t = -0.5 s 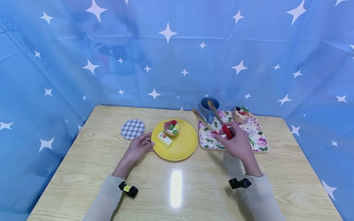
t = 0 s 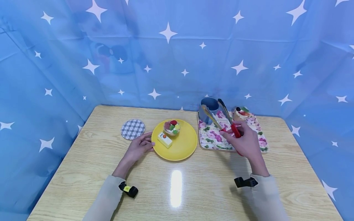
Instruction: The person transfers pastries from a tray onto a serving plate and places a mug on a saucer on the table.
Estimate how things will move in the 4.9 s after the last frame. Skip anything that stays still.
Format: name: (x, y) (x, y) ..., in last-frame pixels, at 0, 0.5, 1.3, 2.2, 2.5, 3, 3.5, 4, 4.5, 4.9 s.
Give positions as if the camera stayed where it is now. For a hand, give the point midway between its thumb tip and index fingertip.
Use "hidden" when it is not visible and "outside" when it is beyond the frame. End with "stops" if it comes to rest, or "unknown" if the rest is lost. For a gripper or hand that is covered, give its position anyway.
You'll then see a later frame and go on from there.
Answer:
metal tongs with red handles: (227, 127) (236, 126) (246, 128) (253, 131) stops
right hand: (232, 127) (241, 127) (251, 128) (259, 131) (260, 132) (259, 132) (256, 131) stops

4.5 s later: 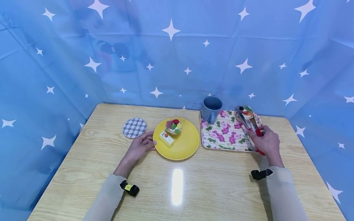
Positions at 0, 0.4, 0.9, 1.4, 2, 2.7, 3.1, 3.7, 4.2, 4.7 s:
metal tongs with red handles: (253, 130) (255, 130) (255, 132) (254, 135) (252, 137) (250, 140) (247, 143) (241, 145) (235, 146) (230, 147)
fruit tart with dark berry and green leaf: (246, 114) (247, 114) (248, 114) (245, 116) (242, 118) (238, 120) (235, 123) (228, 124) (221, 126) (214, 128)
right hand: (258, 131) (259, 131) (261, 132) (258, 135) (256, 137) (254, 142) (251, 145) (245, 147) (238, 148) (233, 150)

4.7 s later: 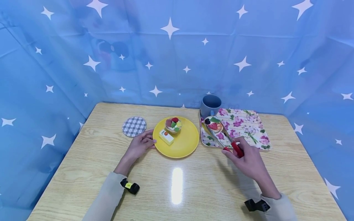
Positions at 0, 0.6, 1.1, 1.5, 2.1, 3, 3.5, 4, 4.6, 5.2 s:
metal tongs with red handles: (229, 145) (220, 147) (215, 149) (211, 151) (204, 152) (203, 154) (204, 155) (206, 153) (212, 150) (221, 147)
fruit tart with dark berry and green leaf: (213, 126) (204, 128) (197, 132) (194, 133) (187, 137) stops
right hand: (232, 148) (224, 151) (217, 153) (213, 154) (207, 156) (206, 158) (207, 158) (209, 157) (214, 152) (224, 148)

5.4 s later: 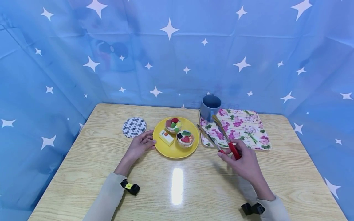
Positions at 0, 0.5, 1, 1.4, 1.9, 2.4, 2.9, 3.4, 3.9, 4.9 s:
metal tongs with red handles: (225, 147) (233, 148) (241, 150) (247, 152) (252, 155) (257, 158) (263, 161) (266, 162) (265, 164) (264, 165)
right hand: (229, 148) (237, 148) (244, 151) (251, 153) (256, 156) (262, 159) (269, 161) (272, 163) (271, 165) (270, 160)

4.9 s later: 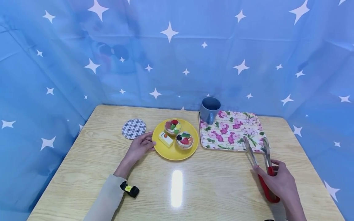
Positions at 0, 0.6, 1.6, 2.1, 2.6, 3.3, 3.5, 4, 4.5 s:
left hand: (159, 138) (158, 138) (139, 130) (131, 129) (129, 128) (132, 131) stops
right hand: (270, 162) (266, 155) (240, 144) (234, 140) (227, 132) (222, 123) (220, 122) (216, 120) (214, 118)

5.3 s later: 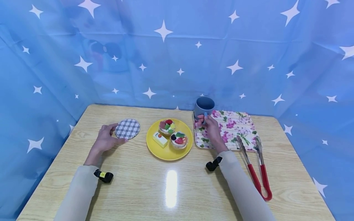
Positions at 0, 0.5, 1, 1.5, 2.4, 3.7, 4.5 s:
blue mug: (204, 109) (205, 109) (204, 109) (203, 110) (200, 108) (182, 107) (170, 106)
right hand: (207, 116) (209, 118) (211, 119) (211, 120) (209, 120) (193, 120) (181, 119)

